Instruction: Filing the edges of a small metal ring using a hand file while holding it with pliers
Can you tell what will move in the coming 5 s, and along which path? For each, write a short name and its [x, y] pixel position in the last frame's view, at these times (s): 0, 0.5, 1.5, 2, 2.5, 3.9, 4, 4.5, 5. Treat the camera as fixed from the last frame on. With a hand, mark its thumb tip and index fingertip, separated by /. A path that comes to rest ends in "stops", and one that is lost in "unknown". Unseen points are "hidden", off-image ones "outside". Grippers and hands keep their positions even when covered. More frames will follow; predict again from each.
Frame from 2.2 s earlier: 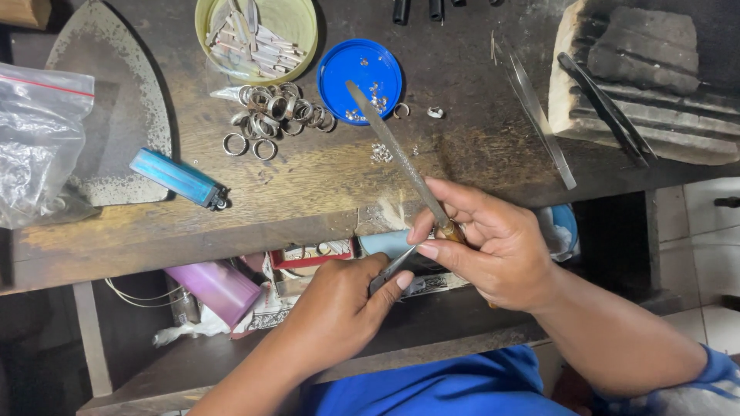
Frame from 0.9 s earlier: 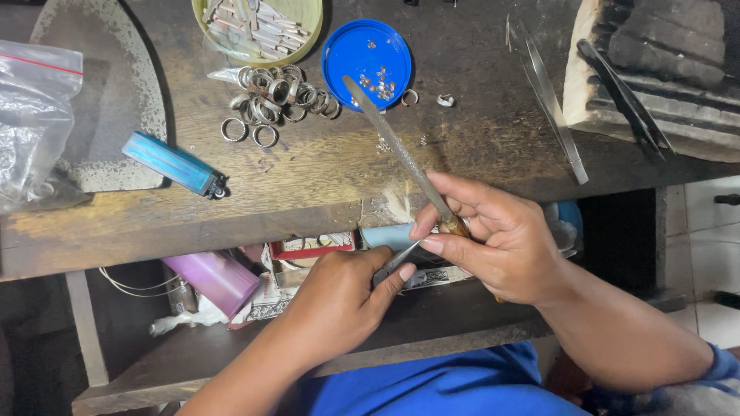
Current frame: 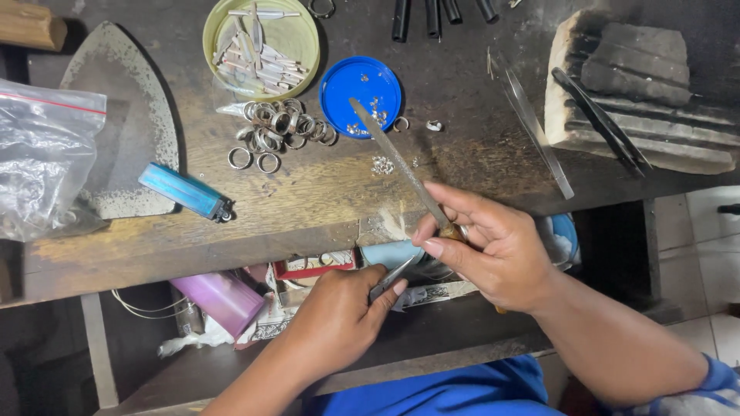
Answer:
metal hand file with wooden handle: [425, 199] [430, 192] [453, 337] [430, 371] [473, 378] [436, 278] [436, 276] [445, 282] [456, 289]
steel needle-nose pliers: [390, 278] [382, 275] [372, 267] [362, 268] [376, 280] [388, 268] stops
left hand: [404, 285]/[384, 298] [398, 279]/[372, 301] [387, 277]/[359, 305] [382, 279]/[346, 301] [395, 289]/[365, 317] [404, 271]/[402, 290] [405, 271]/[398, 295] [404, 271]/[398, 299] [405, 272]/[390, 301]
right hand: [432, 249]/[429, 186] [436, 239]/[436, 177] [455, 353]/[483, 358] [437, 388]/[434, 358] [471, 402]/[450, 369] [454, 294]/[435, 263] [455, 294]/[437, 261] [464, 297]/[442, 266] [475, 306]/[453, 275]

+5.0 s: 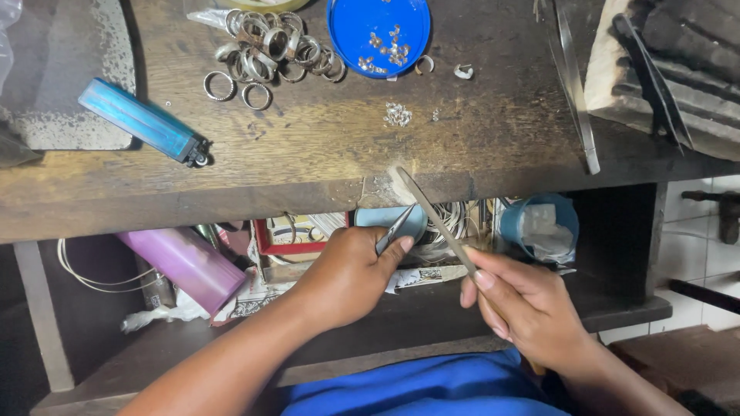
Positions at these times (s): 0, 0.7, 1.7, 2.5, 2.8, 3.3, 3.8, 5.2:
metal hand file with wooden handle: [466, 262] [448, 236] [448, 230] [454, 247] [457, 253] [464, 254] [456, 255] [422, 237]
steel needle-nose pliers: [392, 231] [390, 232] [390, 231] [390, 232] [390, 231] [389, 231] [388, 232] [396, 280]
left hand: [409, 240]/[390, 270] [408, 239]/[389, 270] [408, 240]/[383, 270] [408, 241]/[393, 269] [407, 241]/[398, 267] [406, 239]/[392, 267] [404, 240]/[389, 269] [413, 295]/[384, 298]
right hand: [484, 282]/[464, 247] [466, 256]/[446, 221] [463, 245]/[442, 214] [471, 266]/[452, 233] [475, 272]/[458, 238] [482, 272]/[464, 238] [477, 277]/[458, 242] [441, 271]/[434, 226]

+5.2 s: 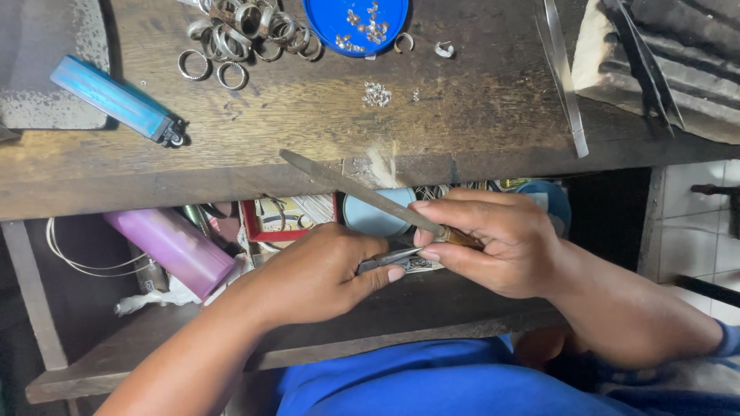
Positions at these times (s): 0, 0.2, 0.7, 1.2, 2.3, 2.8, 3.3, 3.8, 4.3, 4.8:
metal hand file with wooden handle: [407, 215] [408, 212] [407, 207] [445, 162] [440, 218] [439, 217] [443, 206] [431, 183] [405, 209] [404, 211]
steel needle-nose pliers: [383, 260] [383, 258] [384, 256] [370, 214] [374, 210] [374, 210] [372, 213] [370, 216] [381, 253] [378, 257]
left hand: [399, 275]/[371, 278] [398, 272]/[374, 277] [400, 268]/[377, 272] [385, 219]/[354, 245] [386, 215]/[366, 238] [386, 217]/[369, 235] [384, 220]/[371, 233] [384, 224]/[350, 249] [395, 265]/[366, 273] [397, 273]/[365, 276]
right hand: [426, 249]/[418, 203] [426, 249]/[421, 200] [426, 250]/[420, 198] [462, 210]/[458, 157] [457, 237]/[440, 202] [459, 239]/[441, 205] [463, 227]/[443, 191] [457, 209]/[437, 171] [425, 252]/[414, 197] [422, 251]/[417, 199]

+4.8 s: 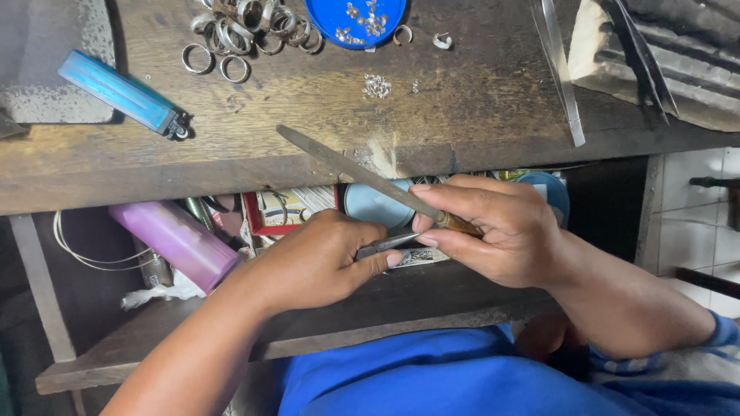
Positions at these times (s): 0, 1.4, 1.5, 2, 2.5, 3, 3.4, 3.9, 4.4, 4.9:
metal hand file with wooden handle: [406, 199] [409, 198] [408, 197] [405, 198] [462, 210] [435, 218] [431, 211] [434, 201] [429, 205] [430, 192]
steel needle-nose pliers: [380, 245] [381, 246] [381, 246] [381, 246] [372, 204] stops
left hand: [399, 260]/[368, 264] [398, 261]/[368, 267] [397, 260]/[370, 267] [396, 259]/[370, 263] [389, 209]/[353, 238] [388, 203]/[367, 241] [391, 202]/[368, 240] [392, 202]/[367, 238] [395, 210]/[371, 237] [394, 213]/[375, 237]
right hand: [424, 238]/[418, 186] [425, 237]/[424, 186] [423, 236]/[422, 186] [421, 235]/[418, 190] [485, 235]/[465, 195] [449, 232]/[432, 204] [446, 226]/[430, 198] [448, 213]/[429, 184] [443, 224]/[426, 189] [447, 208]/[426, 179]

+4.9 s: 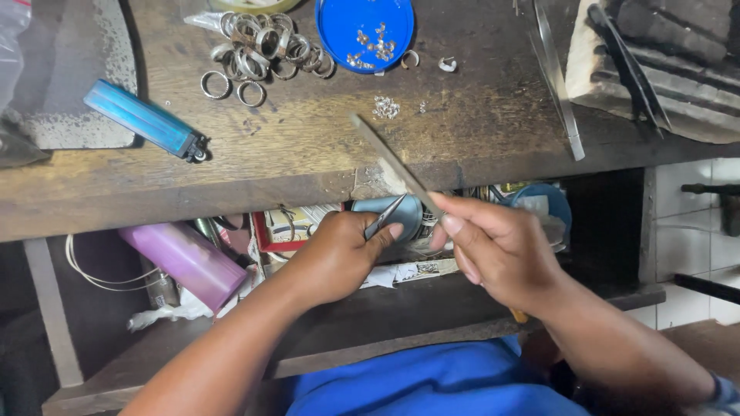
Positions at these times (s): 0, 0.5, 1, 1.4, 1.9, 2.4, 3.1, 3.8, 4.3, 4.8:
metal hand file with wooden handle: [434, 209] [432, 209] [419, 236] [416, 242] [415, 239] [416, 233] [468, 183] [456, 244] [466, 247] [469, 150]
steel needle-nose pliers: [380, 220] [388, 257] [391, 267] [394, 271] [393, 271] [392, 268] [374, 222] [379, 221] [379, 222] [381, 238]
left hand: [399, 230]/[380, 254] [405, 266]/[376, 276] [403, 274]/[380, 280] [412, 283]/[379, 286] [410, 282]/[375, 287] [403, 278]/[376, 284] [388, 225]/[361, 249] [392, 226]/[367, 251] [393, 227]/[368, 252] [397, 244]/[369, 260]
right hand: [451, 225]/[430, 197] [449, 251]/[445, 202] [441, 268]/[431, 225] [440, 268]/[434, 229] [440, 266]/[429, 227] [439, 263]/[429, 222] [501, 217]/[481, 172] [477, 263]/[456, 230] [487, 264]/[467, 231] [496, 176]/[474, 131]

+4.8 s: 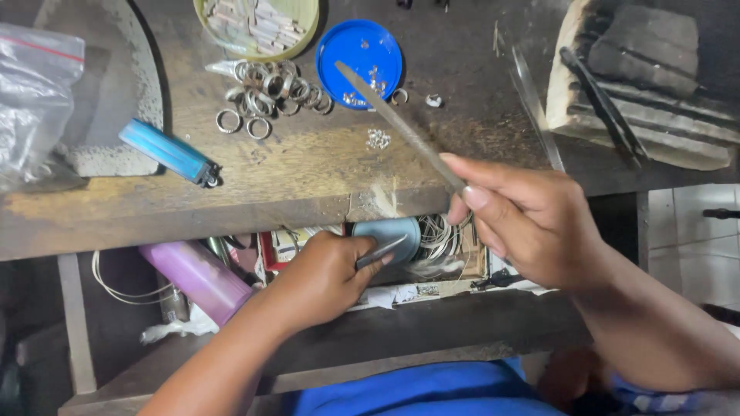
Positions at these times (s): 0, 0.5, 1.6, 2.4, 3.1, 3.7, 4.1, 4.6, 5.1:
metal hand file with wooden handle: [445, 173] [453, 158] [455, 169] [454, 167] [439, 183] [433, 196] [431, 191] [428, 191] [425, 188]
steel needle-nose pliers: [375, 254] [394, 259] [388, 256] [388, 254] [387, 252] [389, 258] stops
left hand: [389, 260]/[363, 275] [410, 266]/[386, 277] [395, 259]/[370, 266] [396, 252]/[372, 261] [381, 260]/[366, 264] [408, 266]/[377, 279] [409, 270]/[372, 282] [405, 270]/[378, 283] [403, 275]/[373, 282]
right hand: [470, 196]/[449, 157] [476, 181]/[457, 142] [476, 187]/[453, 149] [476, 186]/[454, 146] [441, 248]/[457, 183] [433, 253]/[451, 190] [433, 254]/[449, 190] [430, 253]/[445, 189] [429, 255]/[440, 188]

